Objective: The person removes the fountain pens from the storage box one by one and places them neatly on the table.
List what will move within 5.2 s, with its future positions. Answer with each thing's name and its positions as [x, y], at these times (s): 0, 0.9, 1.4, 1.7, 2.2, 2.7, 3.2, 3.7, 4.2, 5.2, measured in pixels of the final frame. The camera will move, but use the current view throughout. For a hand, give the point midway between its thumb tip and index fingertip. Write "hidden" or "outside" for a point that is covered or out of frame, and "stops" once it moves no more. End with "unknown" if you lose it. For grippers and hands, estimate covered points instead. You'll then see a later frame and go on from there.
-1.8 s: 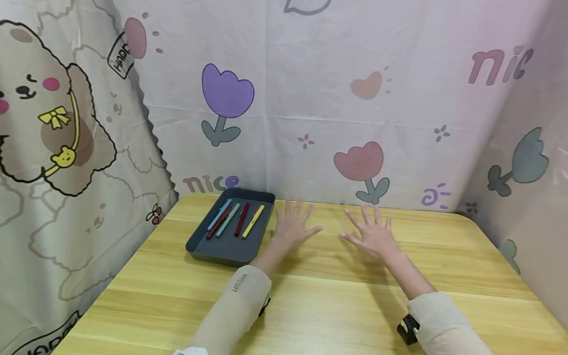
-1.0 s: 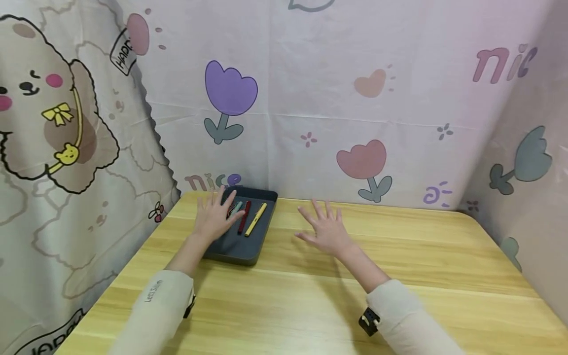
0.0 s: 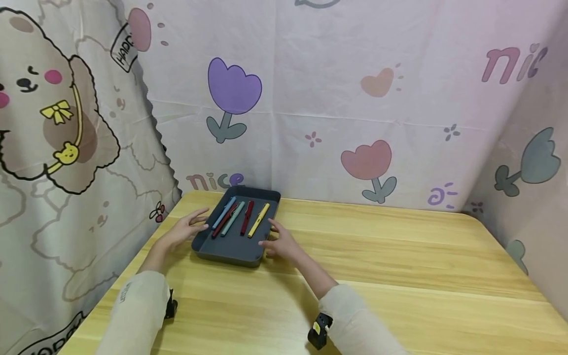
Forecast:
dark gray storage tray: [237, 226] [239, 228] [243, 232] [245, 234] [251, 238] [255, 240] [260, 242] [265, 245] [271, 247] [282, 250]
yellow fountain pen: [259, 220] [261, 221] [265, 226] [269, 227] [273, 230] [277, 233] [282, 236] [288, 238] [293, 239] [301, 242]
dark red fountain pen: [247, 218] [248, 220] [253, 223] [255, 226] [259, 228] [264, 231] [268, 233] [274, 235] [279, 237] [287, 240]
left hand: [200, 218] [201, 223] [206, 228] [208, 231] [212, 234] [217, 237] [222, 240] [227, 243] [233, 246] [241, 250]
right hand: [258, 232] [260, 237] [266, 242] [270, 244] [277, 247] [282, 251] [288, 254] [295, 257] [302, 258] [313, 262]

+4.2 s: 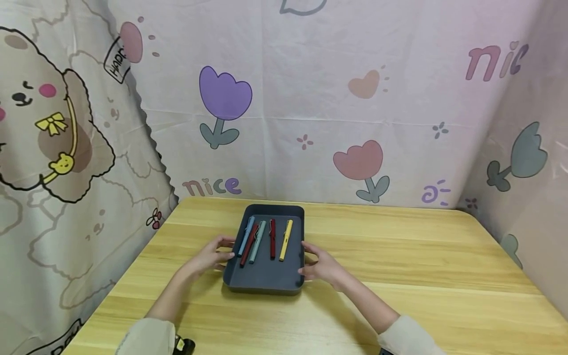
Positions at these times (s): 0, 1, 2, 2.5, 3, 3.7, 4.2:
dark gray storage tray: [265, 248] [276, 252] stops
yellow fountain pen: [286, 240] [294, 243] stops
left hand: [227, 248] [235, 253] [238, 250] stops
right hand: [295, 259] [306, 262] [309, 257] [289, 235] [288, 237] stops

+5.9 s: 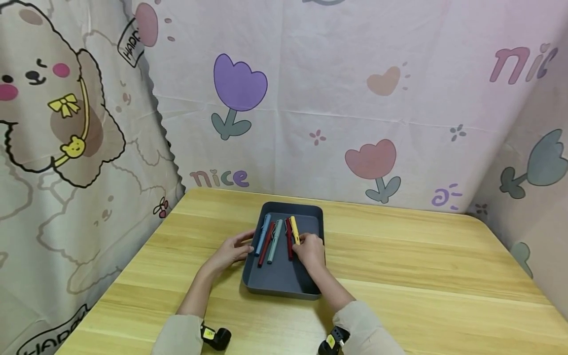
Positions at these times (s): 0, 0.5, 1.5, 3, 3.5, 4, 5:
yellow fountain pen: [296, 236] [295, 233] [293, 233] [340, 242] [338, 246] stops
right hand: [291, 244] [291, 239] [287, 241] [336, 248] [333, 253] [331, 254] [331, 257]

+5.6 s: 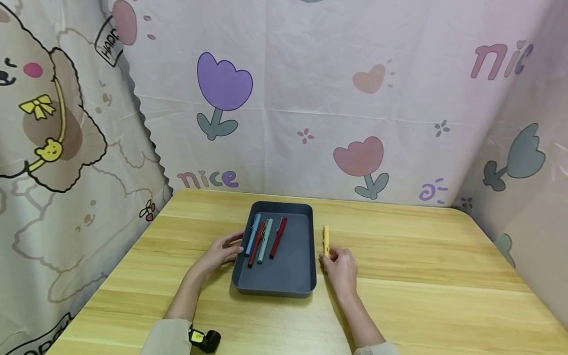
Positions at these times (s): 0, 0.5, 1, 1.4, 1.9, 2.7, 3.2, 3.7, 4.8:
right hand: [321, 255] [321, 257] [321, 256] [321, 256] [321, 255] [298, 229] [271, 225] [269, 235] [271, 241]

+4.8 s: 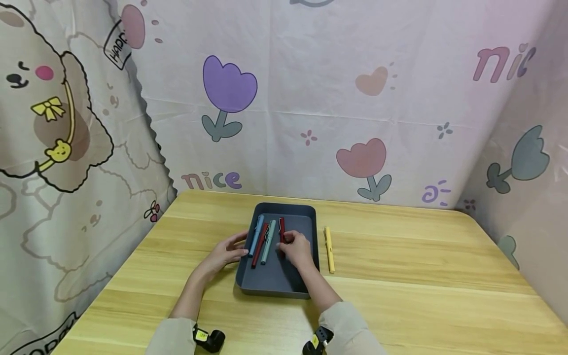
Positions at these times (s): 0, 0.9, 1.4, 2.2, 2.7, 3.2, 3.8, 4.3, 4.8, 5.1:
dark red fountain pen: [283, 238] [283, 237] [282, 237] [282, 237] [285, 234] [294, 228] [328, 231] [342, 244] [346, 249] [346, 249]
right hand: [274, 242] [275, 244] [275, 245] [277, 245] [278, 241] [289, 237] [323, 242] [338, 255] [340, 260] [340, 259]

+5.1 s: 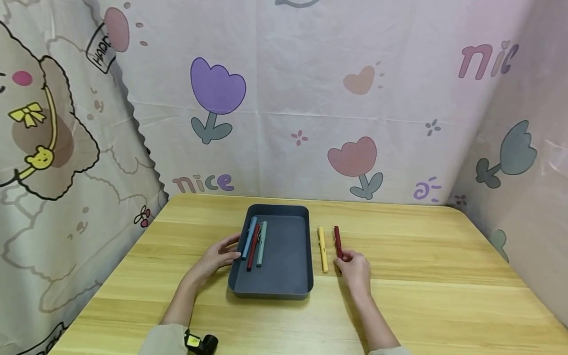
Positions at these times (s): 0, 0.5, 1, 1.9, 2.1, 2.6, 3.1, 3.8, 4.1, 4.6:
right hand: [333, 259] [333, 257] [333, 256] [333, 256] [333, 257] [332, 256] [333, 256] [333, 256] [332, 249] [287, 241]

